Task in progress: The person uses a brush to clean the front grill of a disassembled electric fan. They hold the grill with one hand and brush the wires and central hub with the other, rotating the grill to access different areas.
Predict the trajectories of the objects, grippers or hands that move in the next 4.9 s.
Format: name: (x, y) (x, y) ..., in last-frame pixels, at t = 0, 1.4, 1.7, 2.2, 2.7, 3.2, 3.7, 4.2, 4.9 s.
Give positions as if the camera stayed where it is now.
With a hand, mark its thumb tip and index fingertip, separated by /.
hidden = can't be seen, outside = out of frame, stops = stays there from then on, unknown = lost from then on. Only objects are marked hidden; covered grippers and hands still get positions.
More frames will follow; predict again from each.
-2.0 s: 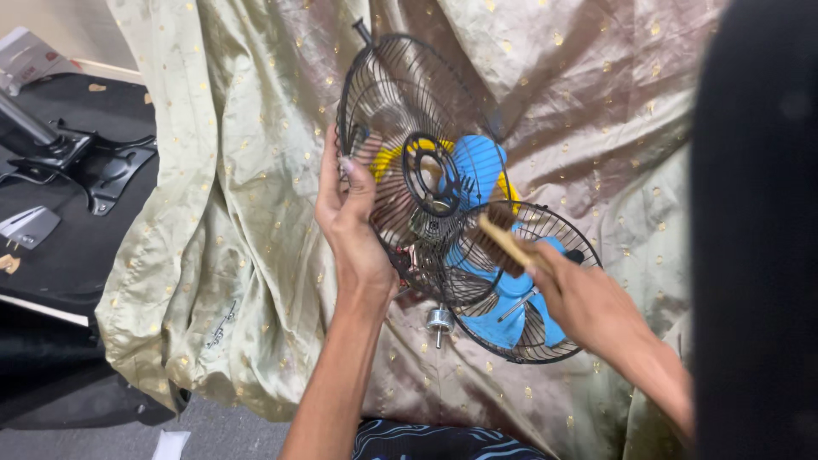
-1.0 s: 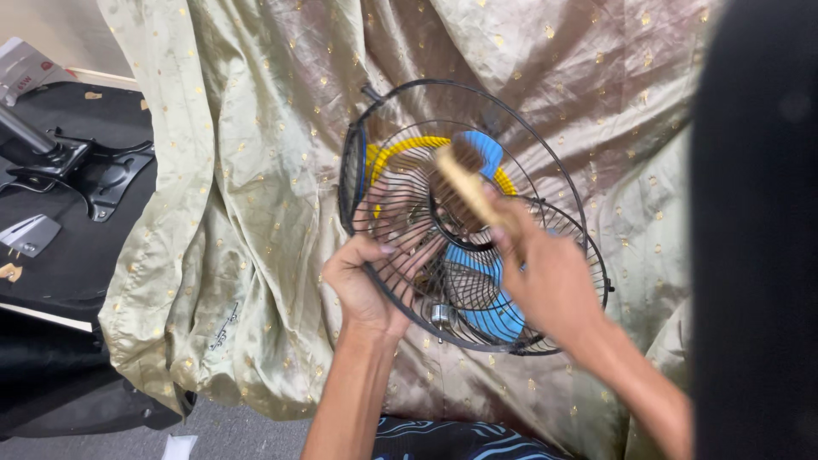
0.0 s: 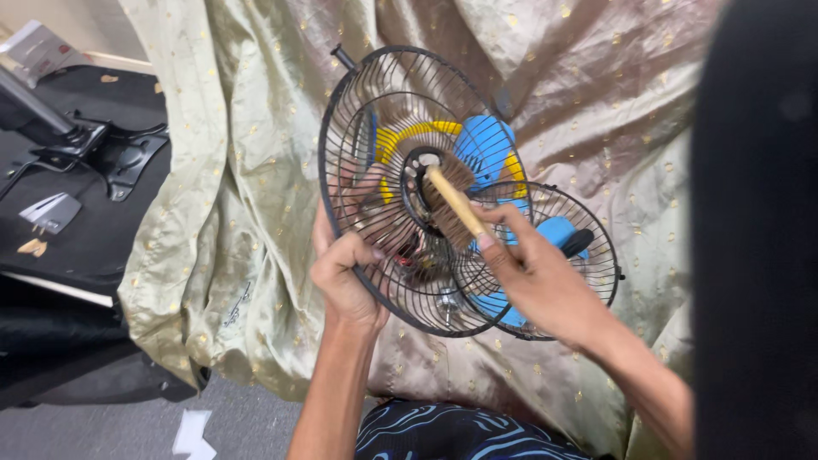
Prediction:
black wire fan grill with open ring hub: (427, 192) (452, 213) (465, 229) (476, 236) (463, 230) (456, 225) (465, 232) (477, 232) (490, 243)
wooden hand brush: (463, 213) (449, 232) (481, 193) (496, 194) (468, 221) (465, 227) (473, 210) (516, 189) (540, 195)
left hand: (369, 251)/(360, 170) (422, 247)/(397, 181) (444, 249)/(427, 180) (454, 256)/(437, 182) (444, 251)/(426, 187) (448, 251)/(422, 181) (458, 256)/(436, 183) (496, 278)/(458, 189) (475, 264)/(458, 192)
right hand: (481, 245)/(475, 228) (459, 273)/(458, 240) (489, 228)/(497, 203) (503, 227)/(514, 199) (484, 257)/(491, 229) (483, 278)/(489, 245) (478, 241)/(486, 211) (512, 201)/(517, 192) (542, 233)/(561, 181)

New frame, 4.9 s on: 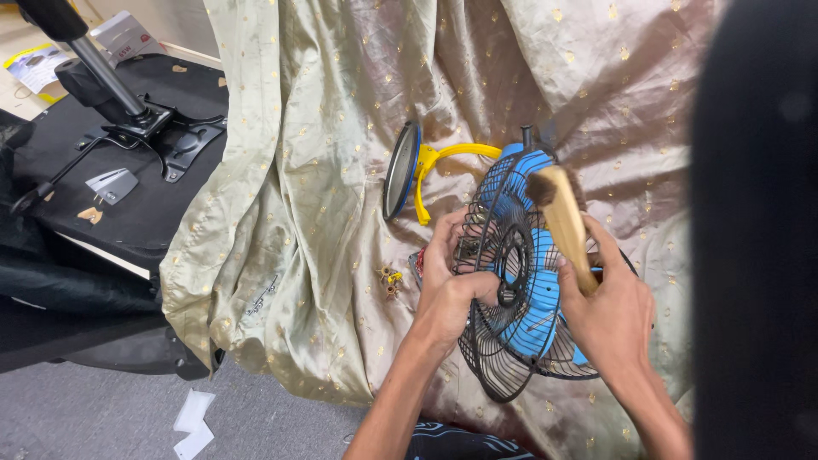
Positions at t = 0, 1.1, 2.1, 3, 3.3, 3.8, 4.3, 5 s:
black wire fan grill with open ring hub: (510, 266) (509, 258) (505, 279) (509, 279) (483, 261) (493, 257) (492, 252) (505, 257)
wooden hand brush: (565, 227) (549, 209) (536, 221) (518, 234) (499, 233) (515, 226) (513, 225) (519, 218)
left hand: (494, 284)/(485, 214) (493, 272)/(479, 201) (495, 294)/(475, 218) (487, 283)/(471, 217) (470, 269)/(447, 202) (484, 264)/(465, 199) (487, 255)/(469, 190) (493, 206)/(473, 190)
right hand: (564, 265)/(586, 215) (546, 243)/(577, 195) (537, 256)/(559, 211) (521, 269)/(548, 213) (503, 273)/(526, 213) (516, 261)/(541, 205) (519, 262)/(543, 211) (516, 251)/(544, 203)

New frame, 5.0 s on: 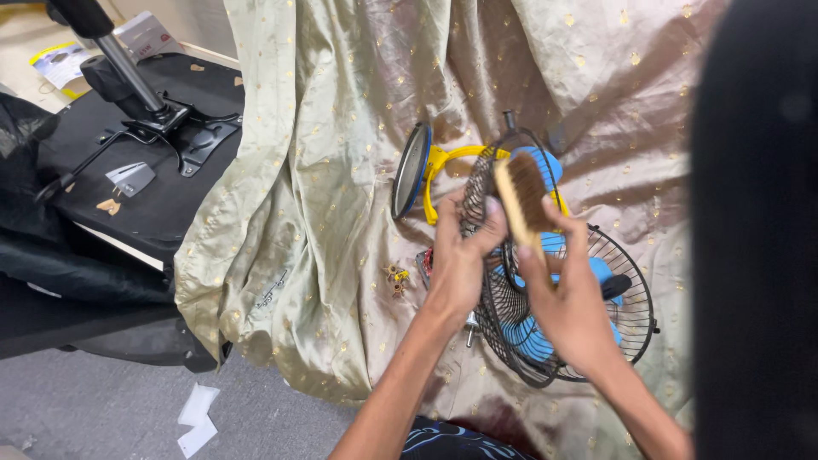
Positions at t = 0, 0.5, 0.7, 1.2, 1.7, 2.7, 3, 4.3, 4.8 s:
black wire fan grill with open ring hub: (511, 256) (502, 256) (507, 267) (529, 268) (513, 260) (495, 242) (518, 259) (497, 229) (482, 225)
wooden hand brush: (525, 217) (521, 249) (547, 228) (548, 231) (512, 270) (508, 279) (568, 227) (538, 230) (523, 250)
left hand: (499, 205)/(480, 189) (487, 200)/(474, 190) (518, 221)/(489, 194) (536, 222)/(510, 203) (491, 210)/(481, 201) (461, 187)/(459, 182) (495, 208)/(487, 195) (415, 215)/(419, 185) (415, 218)/(417, 194)
right hand: (522, 250)/(549, 202) (525, 283)/(545, 236) (543, 250)/(564, 213) (548, 267)/(573, 225) (513, 304)/(530, 259) (522, 317)/(528, 272) (579, 260)/(595, 210) (535, 262)/(563, 214) (524, 283)/(545, 230)

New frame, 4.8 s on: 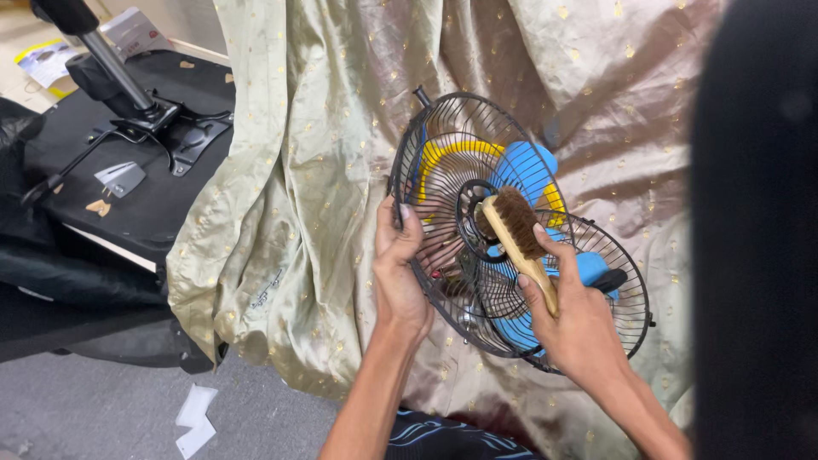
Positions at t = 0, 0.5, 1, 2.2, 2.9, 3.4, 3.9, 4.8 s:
black wire fan grill with open ring hub: (479, 224) (478, 238) (549, 251) (489, 273) (527, 259) (528, 273) (519, 287) (502, 285)
wooden hand brush: (520, 248) (517, 264) (550, 305) (525, 301) (567, 314) (562, 301) (557, 304) (543, 306)
left hand: (411, 217)/(413, 192) (454, 223)/(434, 188) (531, 311)/(522, 218) (463, 245)/(467, 198) (487, 265)/(493, 196) (480, 264)/(493, 201) (489, 247)/(485, 211) (478, 248)/(464, 219)
right hand: (521, 281)/(542, 227) (526, 293)/(536, 241) (552, 269)/(519, 271) (528, 314)/(518, 285) (569, 299)/(562, 304) (577, 311)/(563, 312) (572, 339)/(553, 292) (550, 325)/(548, 310)

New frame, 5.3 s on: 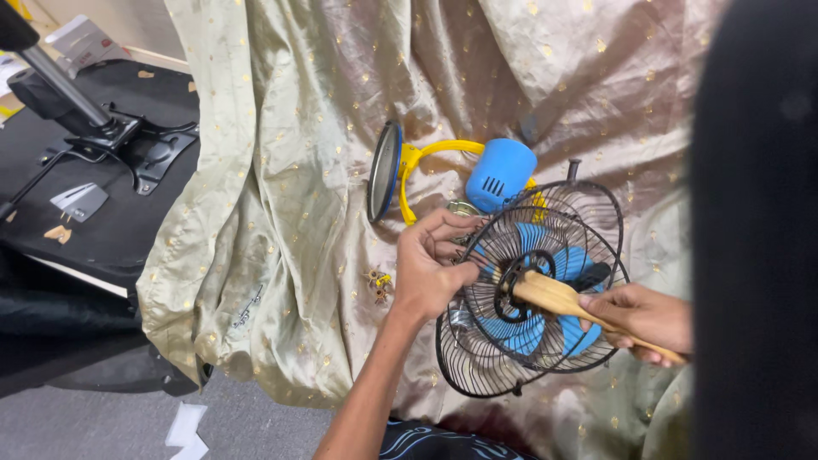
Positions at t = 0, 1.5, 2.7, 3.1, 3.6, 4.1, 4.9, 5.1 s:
black wire fan grill with open ring hub: (527, 285) (550, 239) (537, 269) (534, 268) (562, 281) (544, 266) (479, 244) (486, 248)
wooden hand brush: (575, 304) (556, 282) (534, 259) (534, 260) (537, 256) (490, 222) (487, 254) (501, 240)
left hand: (471, 267)/(472, 227) (450, 228)/(454, 205) (460, 261)/(464, 234) (502, 281)/(486, 250) (513, 245)/(503, 258) (512, 218)/(497, 220) (497, 257)/(475, 230) (502, 291)/(471, 227)
right hand: (578, 300)/(584, 337) (568, 318)/(556, 321) (541, 266)/(531, 280) (550, 283)/(529, 267) (564, 297)/(548, 270) (551, 277)/(548, 235) (483, 261)/(477, 236) (494, 236)/(483, 232)

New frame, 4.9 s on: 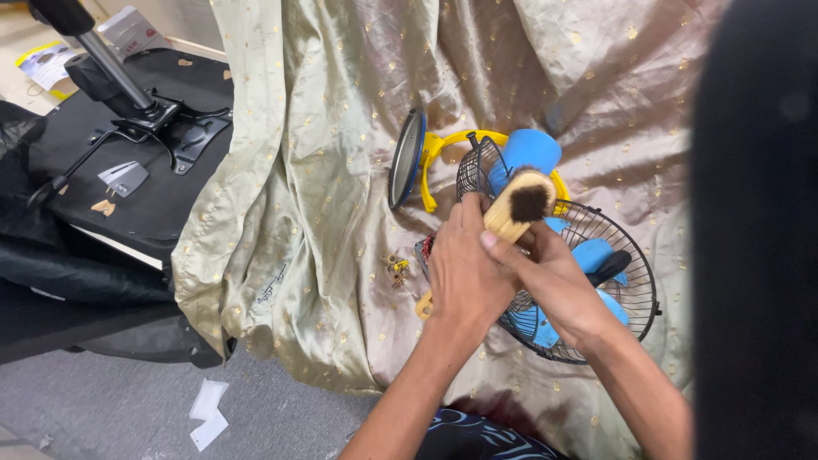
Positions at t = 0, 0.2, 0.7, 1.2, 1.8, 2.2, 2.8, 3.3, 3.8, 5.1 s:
black wire fan grill with open ring hub: (489, 224) (497, 228) (488, 238) (481, 239) (485, 244) (490, 237) stops
wooden hand brush: (497, 234) (512, 221) (570, 240) (574, 280) (551, 294) (546, 280) (527, 268) (528, 267) (528, 273) (541, 346)
left hand: (507, 237)/(486, 209) (511, 270)/(482, 207) (482, 249)/(445, 215) (477, 252)/(466, 230) (479, 247)/(477, 230) (489, 244)/(485, 225) (494, 246)/(488, 227) (492, 245)/(486, 229) (492, 242)/(472, 221) (488, 241)/(484, 229)
right hand: (492, 239)/(489, 218) (504, 215)/(494, 214) (596, 218)/(552, 237) (541, 266)/(542, 269) (525, 292)/(545, 269) (531, 275)/(533, 256) (528, 265)/(525, 244) (528, 267)/(523, 254) (522, 270)/(524, 253) (527, 323)/(522, 331)

